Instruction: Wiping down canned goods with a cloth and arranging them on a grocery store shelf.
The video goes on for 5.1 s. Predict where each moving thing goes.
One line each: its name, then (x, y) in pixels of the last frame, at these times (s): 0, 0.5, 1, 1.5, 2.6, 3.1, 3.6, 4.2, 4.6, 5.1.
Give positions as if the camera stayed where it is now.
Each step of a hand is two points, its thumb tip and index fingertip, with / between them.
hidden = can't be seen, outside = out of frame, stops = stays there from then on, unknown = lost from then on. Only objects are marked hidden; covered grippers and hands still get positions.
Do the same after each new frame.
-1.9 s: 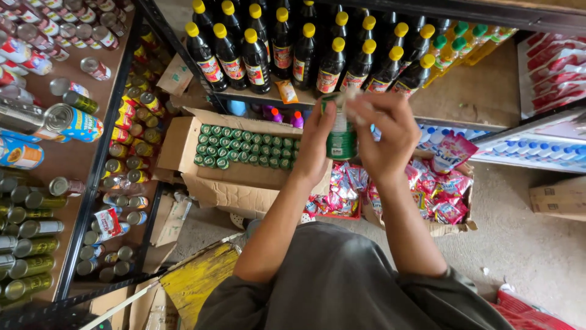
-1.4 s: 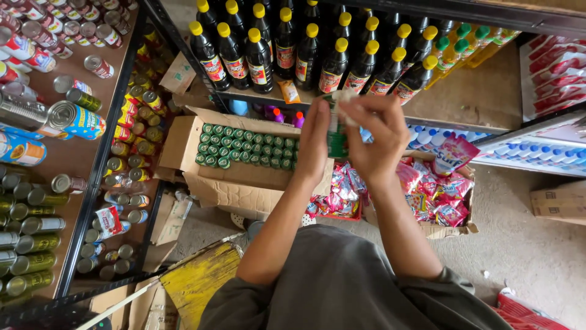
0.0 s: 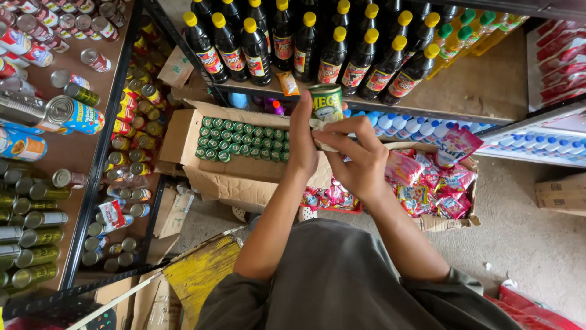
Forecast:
green Mega sardine can: (327, 108) (311, 102) (329, 115) (329, 119) (317, 109) (327, 108) (320, 110) (330, 124) (331, 121) (336, 123)
small white cloth: (320, 134) (329, 134) (336, 125) (343, 108) (331, 136) (346, 126) (333, 144) (332, 103) (338, 114) (345, 96)
left hand: (303, 94)/(335, 100) (291, 90)/(305, 75) (318, 93)/(324, 82) (307, 102)/(315, 93) (293, 94)/(319, 79) (317, 92)/(328, 81) (313, 89)/(323, 80) (312, 98)/(328, 90) (319, 99)/(323, 99) (319, 98)/(337, 94)
right hand: (318, 137)/(316, 137) (324, 136)/(321, 132) (335, 122)/(332, 123) (338, 102)/(336, 101) (329, 136)/(324, 135) (344, 123)/(343, 122) (330, 147)/(326, 147) (336, 101)/(329, 100) (336, 112)/(332, 111) (346, 88)/(343, 86)

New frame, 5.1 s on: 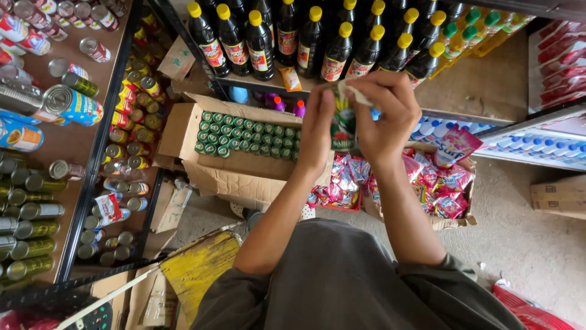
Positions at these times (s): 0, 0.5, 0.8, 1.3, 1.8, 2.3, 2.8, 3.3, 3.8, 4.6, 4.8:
green Mega sardine can: (342, 120) (340, 108) (325, 100) (333, 102) (333, 101) (331, 92) (327, 96) (330, 98) (340, 109) (333, 106) (344, 118)
small white cloth: (353, 93) (345, 117) (329, 135) (338, 135) (340, 139) (352, 119) (335, 132) (333, 132) (350, 106) (336, 141) (353, 96)
left hand: (326, 94)/(344, 91) (322, 89)/(342, 81) (299, 83)/(327, 73) (322, 81)/(339, 79) (310, 81)/(334, 67) (307, 68)/(328, 57) (302, 72)/(331, 67) (305, 78)/(332, 73) (318, 87)/(339, 81) (317, 84)/(330, 89) (329, 93)/(345, 87)
right hand: (353, 85)/(351, 83) (346, 113)/(341, 112) (335, 133)/(329, 133) (347, 129)/(338, 129) (338, 135)/(339, 140) (352, 127)/(338, 122) (335, 137)/(329, 138) (340, 131)/(332, 134) (351, 110)/(348, 108) (337, 133)/(336, 134) (357, 100)/(356, 100)

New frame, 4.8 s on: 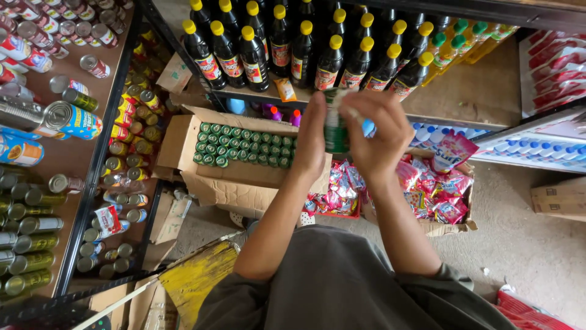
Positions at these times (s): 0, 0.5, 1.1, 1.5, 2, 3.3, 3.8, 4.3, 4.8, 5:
green Mega sardine can: (335, 123) (321, 109) (319, 112) (316, 115) (321, 120) (318, 108) (325, 116) (336, 112) stops
small white cloth: (342, 101) (334, 127) (334, 126) (338, 122) (325, 101) (329, 127) (336, 131) (360, 112) (349, 136) (361, 112)
left hand: (319, 98)/(336, 92) (314, 87)/(327, 83) (297, 93)/(327, 89) (297, 94)/(325, 91) (302, 97)/(334, 93) (301, 93)/(317, 83) (320, 92)/(331, 96) (356, 119)/(344, 86) (348, 121)/(347, 92) (355, 112)/(347, 92)
right hand: (346, 105)/(345, 105) (331, 125)/(330, 121) (329, 126)/(332, 121) (337, 121)/(336, 117) (327, 110)/(323, 110) (326, 128)/(325, 125) (335, 129)/(331, 128) (360, 113)/(356, 110) (347, 133)/(346, 126) (370, 110)/(357, 109)

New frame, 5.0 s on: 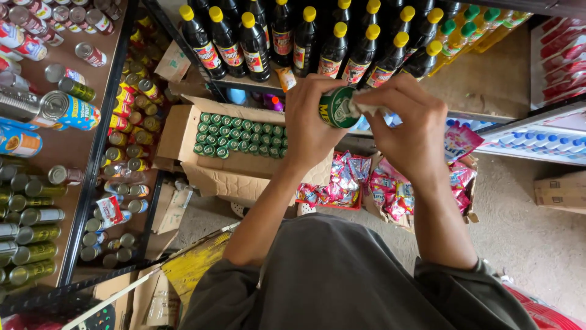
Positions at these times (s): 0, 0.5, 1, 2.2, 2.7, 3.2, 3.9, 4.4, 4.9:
green Mega sardine can: (338, 107) (324, 109) (331, 112) (334, 107) (332, 106) (330, 101) (325, 109) (317, 110) (315, 113)
small white cloth: (361, 105) (333, 113) (343, 116) (341, 124) (338, 125) (341, 122) (322, 124) (323, 119) (328, 119)
left hand: (355, 105)/(347, 84) (341, 108)/(335, 88) (346, 111)/(342, 91) (347, 111)/(341, 88) (350, 109)/(337, 87) (344, 104)/(333, 81) (305, 87)/(333, 97) (301, 86)/(322, 95) (296, 87)/(319, 97)
right hand: (369, 102)/(357, 101) (332, 107)/(322, 105) (347, 109)/(334, 107) (340, 117)/(329, 120) (341, 123)/(335, 121) (348, 122)/(337, 121) (330, 124)/(320, 125) (330, 117)/(324, 115) (337, 120)/(327, 118)

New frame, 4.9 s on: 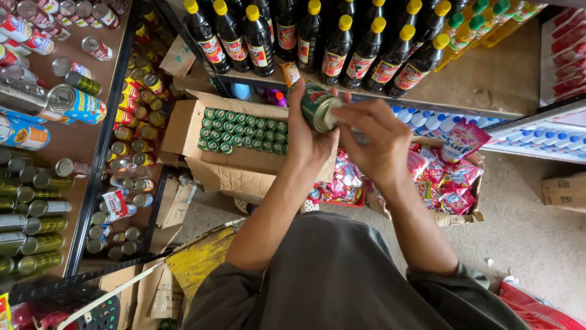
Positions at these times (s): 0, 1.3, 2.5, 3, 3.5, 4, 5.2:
green Mega sardine can: (320, 108) (304, 106) (237, 139) (232, 144) stops
small white cloth: (333, 114) (298, 123) (243, 148) (244, 156) (221, 127) (276, 52) outside
left hand: (302, 81)/(325, 92) (283, 83)/(311, 93) (237, 140)/(221, 127) (225, 146)/(220, 133) (210, 124)/(203, 110) (280, 53)/(271, 43) outside
right hand: (343, 116)/(333, 113) (307, 124)/(299, 124) (240, 138)/(241, 143) (237, 151)/(236, 150) (215, 120)/(212, 118) (292, 50)/(280, 35) outside

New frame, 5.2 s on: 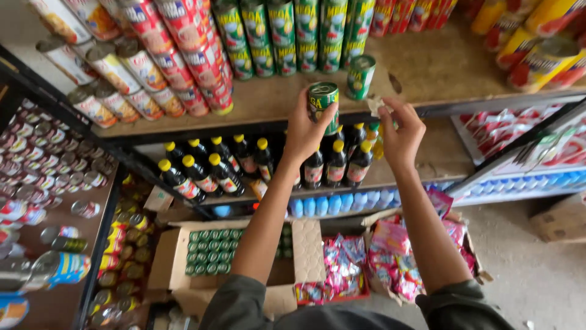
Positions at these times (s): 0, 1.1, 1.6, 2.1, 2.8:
small white cloth: (376, 106) (295, 255) (289, 243) (297, 226) (296, 227)
green Mega sardine can: (323, 106) (293, 218) (297, 229) (308, 239) (296, 233)
left hand: (338, 104)/(317, 84) (278, 213)/(291, 202) (275, 225)/(289, 209) (292, 215)/(309, 210) (281, 224)/(301, 218)
right hand: (382, 108)/(383, 103) (299, 257)/(294, 260) (294, 238)/(293, 243) (301, 224)/(297, 229) (302, 229)/(293, 232)

